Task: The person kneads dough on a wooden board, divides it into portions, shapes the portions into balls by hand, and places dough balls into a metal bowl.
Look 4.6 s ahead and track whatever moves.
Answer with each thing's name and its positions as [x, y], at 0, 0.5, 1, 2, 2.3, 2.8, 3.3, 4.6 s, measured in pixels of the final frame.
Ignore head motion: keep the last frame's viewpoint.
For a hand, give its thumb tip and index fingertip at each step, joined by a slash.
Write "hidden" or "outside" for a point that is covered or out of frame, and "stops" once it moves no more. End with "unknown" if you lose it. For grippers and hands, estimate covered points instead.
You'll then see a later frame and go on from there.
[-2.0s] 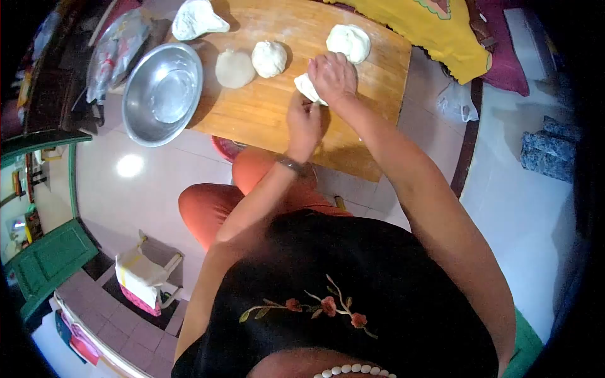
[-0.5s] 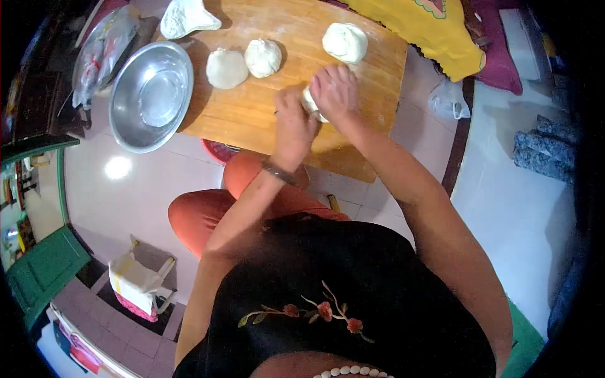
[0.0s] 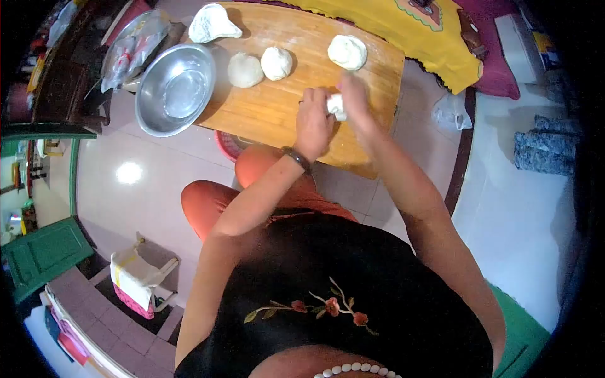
smooth white dough ball: [337, 107] [310, 90] [312, 102] [318, 128] [311, 99] [320, 102] [330, 106] [314, 99]
left hand: [330, 113]/[327, 96] [309, 103]/[297, 87] [327, 115]/[327, 101] [307, 114]/[303, 98] [306, 105]/[297, 101] [297, 110]/[294, 93] [322, 111]/[314, 94] [306, 111]/[294, 97]
right hand: [337, 78]/[336, 87] [306, 65]/[313, 66] [329, 97]/[332, 93] [310, 98]/[313, 96] [311, 70]/[317, 75] [300, 90]/[306, 90] [334, 74]/[331, 82] [312, 73]/[318, 74]

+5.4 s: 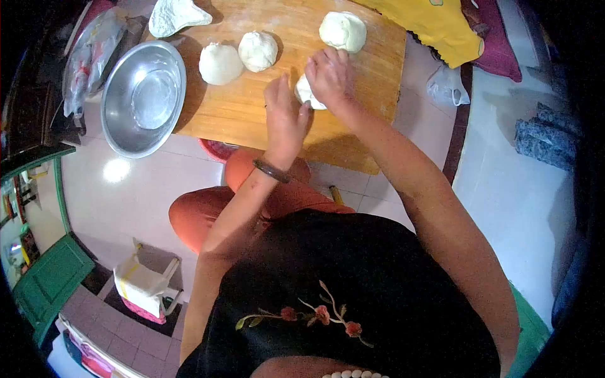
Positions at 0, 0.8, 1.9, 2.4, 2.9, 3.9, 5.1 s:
smooth white dough ball: [310, 92] [329, 115] [299, 103] [332, 98] [301, 86] [310, 81] [312, 102]
left hand: [306, 105]/[289, 74] [323, 119]/[331, 93] [293, 110]/[288, 91] [326, 108]/[319, 89] [304, 105]/[292, 86] [304, 90]/[296, 78] [304, 104]/[306, 100]
right hand: [309, 61]/[317, 61] [332, 88]/[333, 87] [302, 86]/[307, 84] [339, 60]/[332, 70] [304, 55]/[312, 57] [308, 51]/[311, 59] [315, 65]/[319, 69]

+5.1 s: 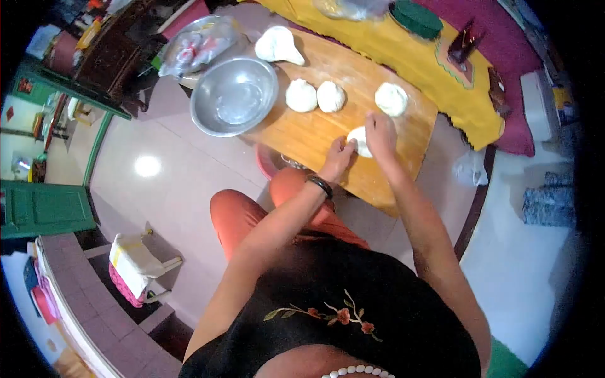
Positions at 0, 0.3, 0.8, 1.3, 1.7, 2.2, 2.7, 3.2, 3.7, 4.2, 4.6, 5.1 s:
smooth white dough ball: [360, 142] [361, 147] [360, 160] [242, 85] [219, 91] [195, 100] [211, 99] [188, 111] [189, 112] [192, 111] [197, 106] [197, 108]
roll of plastic bags: [186, 53] [186, 53] [186, 53] [186, 53] [186, 53] [186, 53] [186, 53] [181, 57] [182, 23] [323, 37] [313, 58] [316, 60]
left hand: [355, 141]/[355, 141] [360, 134]/[350, 138] [360, 154]/[351, 144] [224, 85]/[226, 83] unknown
right hand: [368, 114]/[370, 120] [374, 139]/[373, 139] [367, 112]/[362, 114] [271, 43]/[272, 36] [282, 34]/[282, 31] [275, 31]/[274, 32] [267, 44]/[268, 39] [172, 58]/[190, 47] [176, 45]/[197, 23] [335, 58]/[333, 40] [323, 67]/[319, 55] [322, 52]/[324, 48]

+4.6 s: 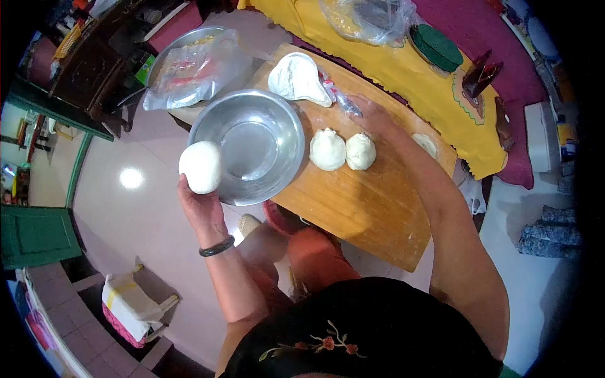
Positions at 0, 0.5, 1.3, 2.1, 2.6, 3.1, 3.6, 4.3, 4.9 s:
smooth white dough ball: [200, 166] [200, 168] [192, 174] [282, 228] [400, 264] [407, 279] [385, 252] [355, 202] [355, 202]
clear plastic bag with red print: [193, 73] [193, 73] [176, 82] [425, 150] [432, 224] [458, 261] [420, 221] [449, 246] [448, 280]
left hand: [179, 174]/[188, 163] [177, 178]/[186, 164] [168, 185]/[178, 171] [247, 211]/[273, 183] [404, 245]/[413, 235] [418, 261]/[423, 246] [386, 235]/[391, 228] [340, 193]/[330, 176] [420, 246]/[428, 245]
right hand: [353, 112]/[348, 96] [351, 92]/[352, 85] [231, 52]/[223, 47] [466, 122]/[451, 118] [451, 193]/[439, 196] [448, 218]/[440, 210] [444, 209]/[441, 204] [472, 213]/[467, 210] [424, 266]/[419, 257]

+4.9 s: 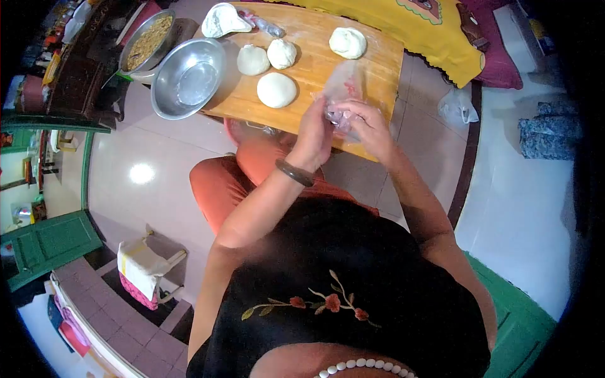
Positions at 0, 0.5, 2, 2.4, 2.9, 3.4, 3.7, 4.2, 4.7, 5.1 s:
clear plastic bag with red print: [344, 99] [328, 78] [335, 87] [332, 91] [336, 96] [339, 102] [339, 97] [335, 97] [329, 92] [341, 97]
left hand: [328, 95]/[342, 95] [315, 77]/[339, 70] [335, 93]/[323, 77] [336, 93]/[336, 93] [322, 86]/[335, 94] [312, 87]/[319, 94] [237, 85]/[240, 85] [239, 138]/[234, 135] [219, 131]/[220, 127] [350, 104]/[346, 94]
right hand: [346, 118]/[335, 109] [337, 110]/[331, 82] [348, 88]/[356, 67] [345, 95]/[349, 72] [344, 96]/[350, 74] [361, 90]/[364, 70] [375, 88]/[379, 67] [365, 76]/[369, 58] [359, 68]/[365, 49] [352, 86]/[358, 62]

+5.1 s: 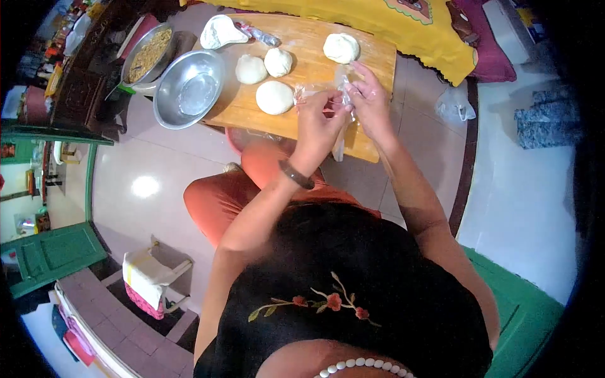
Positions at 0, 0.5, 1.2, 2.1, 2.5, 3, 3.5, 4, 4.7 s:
clear plastic bag with red print: [336, 99] [326, 97] [325, 101] [320, 108] [322, 100] [320, 106] [319, 107] [324, 109] [331, 108]
left hand: [344, 105]/[339, 96] [330, 103]/[329, 106] [324, 104]/[323, 107] [331, 108]/[328, 100] [330, 107]/[330, 100] [333, 114]/[329, 103] [327, 117]/[327, 107] [328, 110]/[331, 115] [307, 97]/[319, 100]
right hand: [345, 88]/[349, 65] [338, 94]/[340, 67] [339, 108]/[336, 103] [338, 107]/[335, 105] [334, 102]/[334, 105] [337, 107]/[332, 108] [329, 111]/[329, 111] [332, 119]/[336, 118] [357, 104]/[363, 107]

